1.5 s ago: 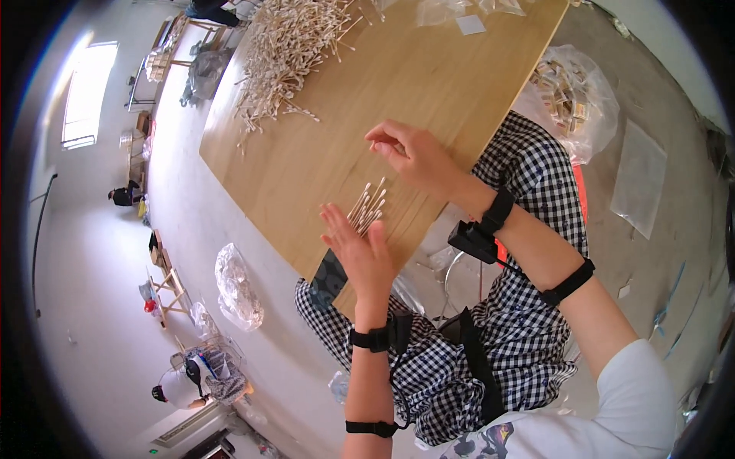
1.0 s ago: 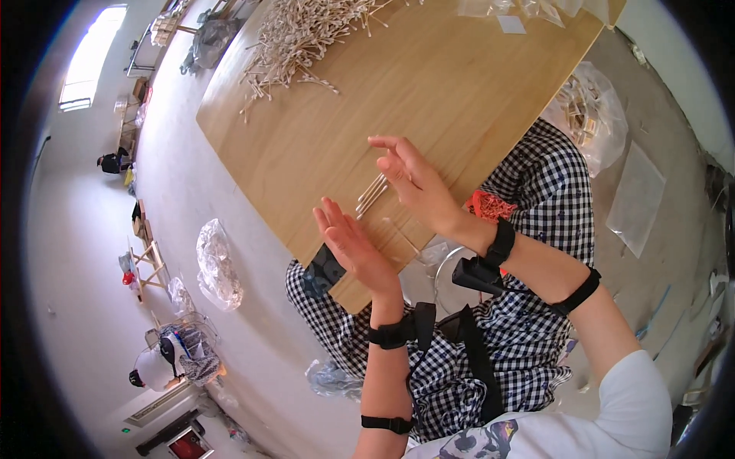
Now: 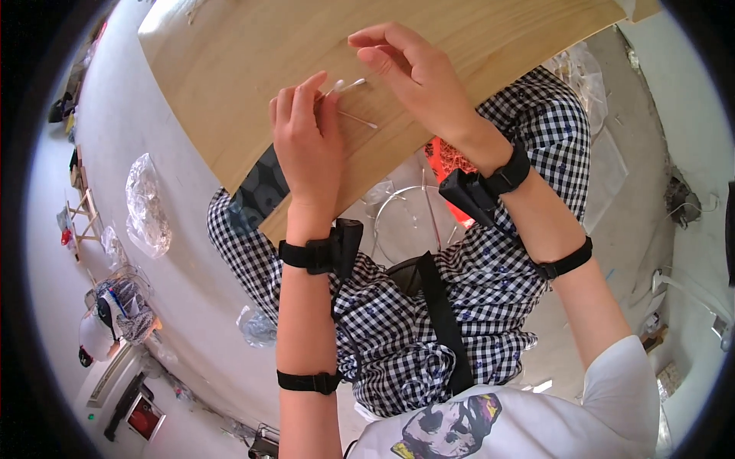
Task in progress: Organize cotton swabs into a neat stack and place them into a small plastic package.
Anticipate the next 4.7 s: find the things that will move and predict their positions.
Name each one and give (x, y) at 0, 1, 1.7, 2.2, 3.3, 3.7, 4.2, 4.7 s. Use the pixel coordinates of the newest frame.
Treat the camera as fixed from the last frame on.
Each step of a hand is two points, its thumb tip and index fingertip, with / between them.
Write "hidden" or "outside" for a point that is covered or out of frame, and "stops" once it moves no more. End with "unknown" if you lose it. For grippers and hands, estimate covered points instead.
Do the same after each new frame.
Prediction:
left hand: (330, 96)/(323, 75) (246, 298)/(228, 286) (354, 179)/(355, 181) (384, 205)/(383, 209) (389, 185)/(391, 183) (407, 178)/(404, 180) (404, 173)/(405, 178) (410, 177)/(411, 180)
right hand: (361, 53)/(355, 41) (408, 182)/(397, 166) (388, 143)/(365, 117) (457, 187)/(454, 148) (437, 191)/(443, 151) (458, 189)/(458, 152) (464, 167)/(463, 138) (471, 150)/(471, 127)

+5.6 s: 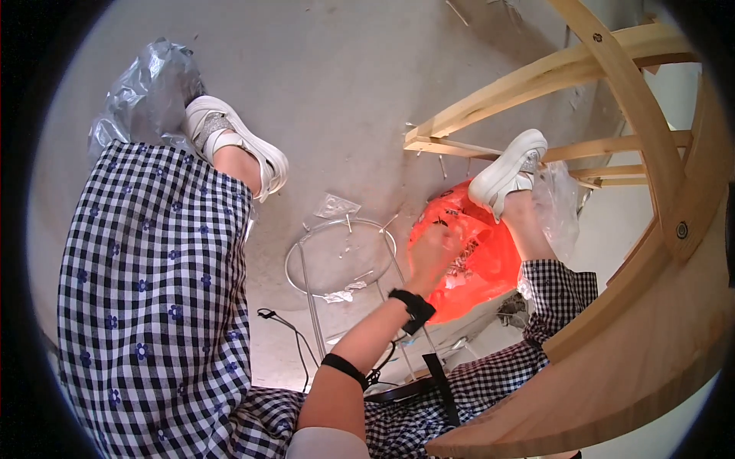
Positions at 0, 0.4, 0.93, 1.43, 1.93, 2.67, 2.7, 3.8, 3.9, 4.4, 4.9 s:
small clear plastic package: hidden hidden hidden hidden hidden hidden hidden hidden hidden (654, 287) (656, 234)
left hand: (455, 236)/(450, 232) (456, 253)/(449, 251) (351, 216)/(344, 218) (387, 229)/(384, 230) (387, 228)/(388, 230) (442, 249)/(441, 246) (456, 253)/(455, 251) (112, 364)/(116, 353) (127, 411)/(126, 396) (195, 273)/(159, 273) (176, 211)/(160, 259)
right hand: (537, 275)/(543, 256) (529, 258)/(535, 241) (506, 229)/(512, 214) (503, 212)/(509, 199) (523, 185)/(514, 179) (553, 311)/(544, 301) (558, 344)/(553, 333) (570, 335)/(595, 343) (583, 339)/(607, 347) (630, 286)/(642, 285) (636, 213)/(648, 209)

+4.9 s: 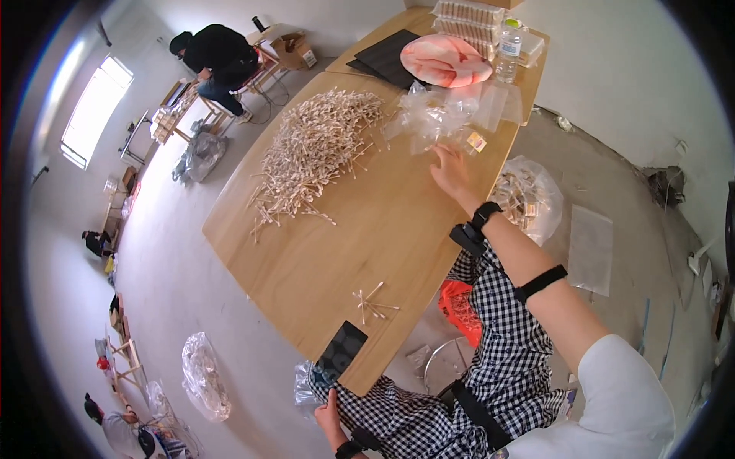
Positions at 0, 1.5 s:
small clear plastic package: (439, 138) (375, 362)
left hand: (328, 391)/(336, 412) (374, 361)/(376, 361)
right hand: (432, 166)/(429, 147) (393, 349)/(392, 349)

